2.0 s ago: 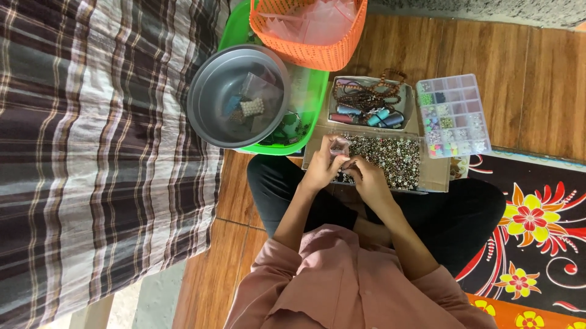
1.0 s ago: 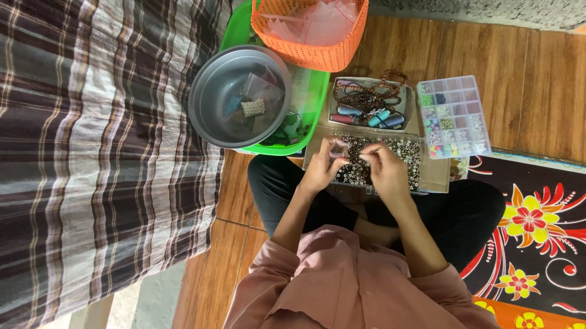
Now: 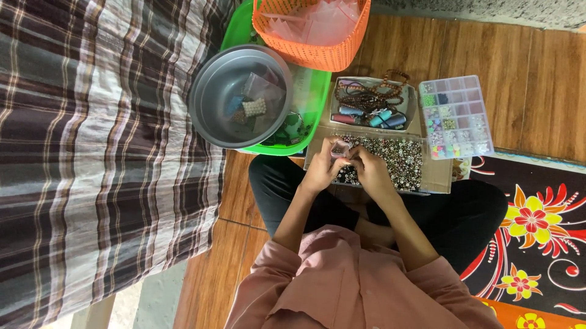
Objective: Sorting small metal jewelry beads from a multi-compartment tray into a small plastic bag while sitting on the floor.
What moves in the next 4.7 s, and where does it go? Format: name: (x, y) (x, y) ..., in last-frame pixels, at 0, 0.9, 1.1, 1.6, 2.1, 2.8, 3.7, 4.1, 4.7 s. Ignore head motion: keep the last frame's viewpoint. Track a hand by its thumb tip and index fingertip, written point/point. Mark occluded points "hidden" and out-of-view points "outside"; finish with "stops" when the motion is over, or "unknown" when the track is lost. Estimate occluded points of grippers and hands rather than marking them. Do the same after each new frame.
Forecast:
small clear plastic bag: (340, 151) (345, 152) stops
left hand: (353, 160)/(342, 142) (358, 162)/(348, 144) (360, 164)/(349, 146) (361, 165)/(350, 147) (364, 165)/(353, 146) (360, 161)/(350, 144) stops
right hand: (348, 160)/(350, 158) (364, 151)/(366, 150) (362, 151)/(363, 149) (372, 143)/(375, 144) (366, 154)/(365, 152) (361, 154)/(360, 152) (362, 155)/(364, 154) (358, 159)/(362, 157) (360, 159)/(362, 159)

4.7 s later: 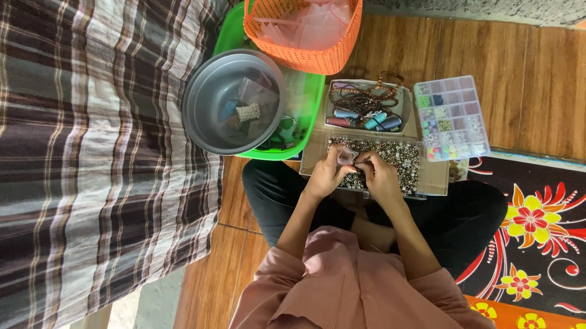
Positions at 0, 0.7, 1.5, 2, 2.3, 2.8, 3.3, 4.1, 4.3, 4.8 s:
right hand: (357, 163)/(360, 163) (358, 158)/(361, 156) (369, 152)/(376, 151) (365, 152)/(367, 150) (367, 153)/(371, 150) (369, 153)/(370, 150) (365, 152)/(368, 152) (370, 152)/(370, 152) (368, 151)/(371, 152) (366, 148)/(366, 146)

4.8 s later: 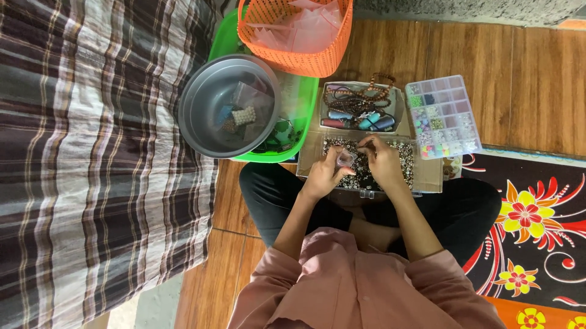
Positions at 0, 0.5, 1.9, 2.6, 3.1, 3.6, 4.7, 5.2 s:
small clear plastic bag: (344, 159) (344, 159) (344, 159) (345, 159) (343, 159) (343, 159) (327, 154) (331, 157)
left hand: (357, 171)/(344, 151) (357, 171)/(344, 151) (356, 170)/(343, 150) (356, 171)/(344, 151) (356, 171)/(343, 150) (357, 171)/(343, 151) (337, 163)/(329, 149) (343, 170)/(336, 153)

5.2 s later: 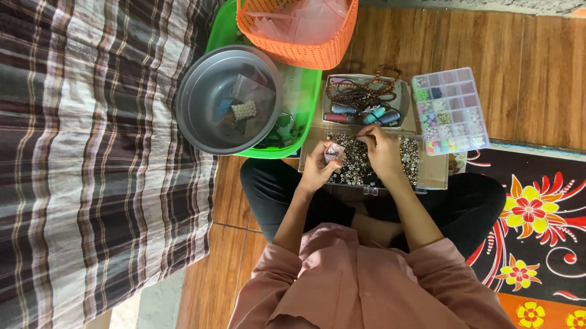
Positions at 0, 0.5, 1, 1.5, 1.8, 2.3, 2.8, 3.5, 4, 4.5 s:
small clear plastic bag: (334, 153) (335, 152) (338, 153) (337, 155) (337, 156) (335, 155) (318, 147) (331, 148) stops
left hand: (346, 166)/(339, 149) (348, 166)/(341, 148) (353, 166)/(343, 148) (351, 166)/(344, 148) (353, 167)/(346, 149) (353, 164)/(346, 147) (321, 158)/(326, 139) (347, 161)/(337, 144) stops
right hand: (359, 136)/(361, 134) (357, 132)/(357, 133) (350, 149)/(355, 146) (357, 133)/(357, 132) (360, 132)/(356, 133) (364, 142)/(363, 140) (352, 131)/(357, 130) (359, 136)/(362, 134) (352, 131)/(356, 129) (358, 133)/(362, 132)

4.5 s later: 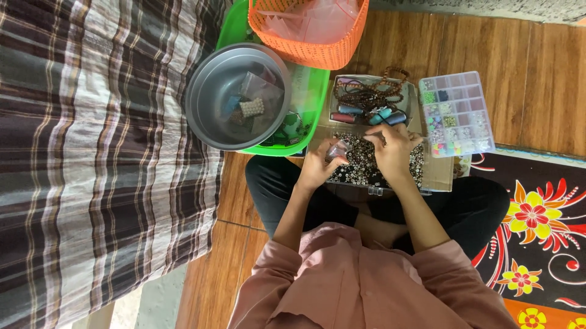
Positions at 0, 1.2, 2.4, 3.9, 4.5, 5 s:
small clear plastic bag: (337, 150) (337, 149) (339, 150) (330, 150) (326, 149) (325, 151)
left hand: (353, 161)/(342, 145) (352, 161)/(341, 144) (351, 163)/(337, 146) (343, 161)/(330, 145) (336, 157)/(330, 145) (338, 161)/(331, 146)
right hand: (364, 134)/(368, 133) (362, 139)/(368, 139) (363, 140)/(365, 143) (350, 143)/(356, 143) (355, 145)/(359, 144) (348, 139)/(353, 143)

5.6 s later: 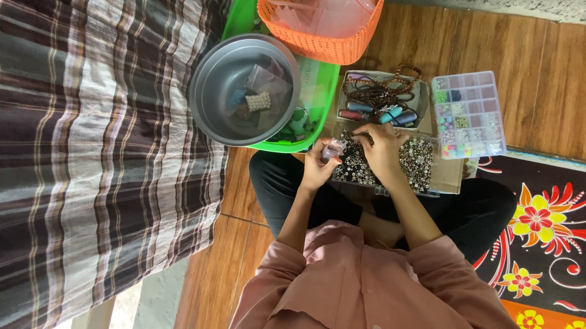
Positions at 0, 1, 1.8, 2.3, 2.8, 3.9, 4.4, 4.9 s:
right hand: (353, 135)/(357, 134) (347, 144)/(349, 145) (360, 129)/(362, 129) (356, 132)/(360, 132) (348, 147)/(353, 150) (350, 141)/(355, 144) (354, 133)/(356, 134) (355, 131)/(358, 132)

